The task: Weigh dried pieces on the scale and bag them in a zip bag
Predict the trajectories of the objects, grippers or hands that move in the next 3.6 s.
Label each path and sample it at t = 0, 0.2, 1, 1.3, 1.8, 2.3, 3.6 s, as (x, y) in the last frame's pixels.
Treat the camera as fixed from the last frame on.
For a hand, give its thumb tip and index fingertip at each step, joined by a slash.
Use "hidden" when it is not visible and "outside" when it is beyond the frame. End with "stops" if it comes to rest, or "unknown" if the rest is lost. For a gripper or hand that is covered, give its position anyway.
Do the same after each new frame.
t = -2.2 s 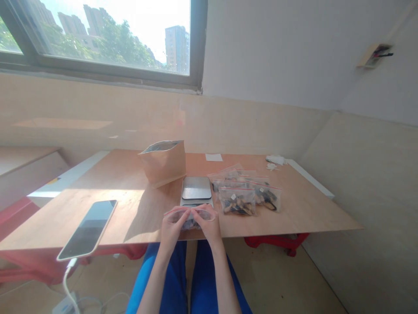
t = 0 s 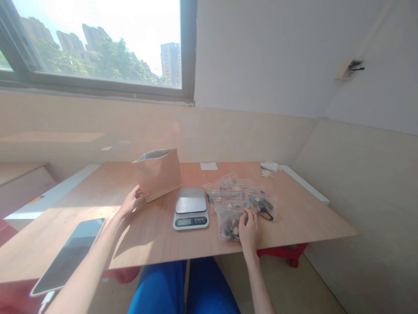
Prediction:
clear zip bag of dried pieces: (233, 224) (233, 224) (232, 224) (232, 224) (232, 224) (232, 224) (182, 245)
left hand: (151, 192)/(149, 186) (153, 194)/(152, 189) (151, 200)/(143, 195) (151, 201)/(143, 194) (152, 200)/(145, 197) (147, 203)/(143, 196) (180, 220)/(177, 232)
right hand: (245, 214)/(243, 209) (246, 214)/(243, 209) (245, 214)/(243, 209) (245, 214)/(243, 209) (243, 212)/(243, 209) (240, 212)/(239, 208) (186, 224)/(177, 230)

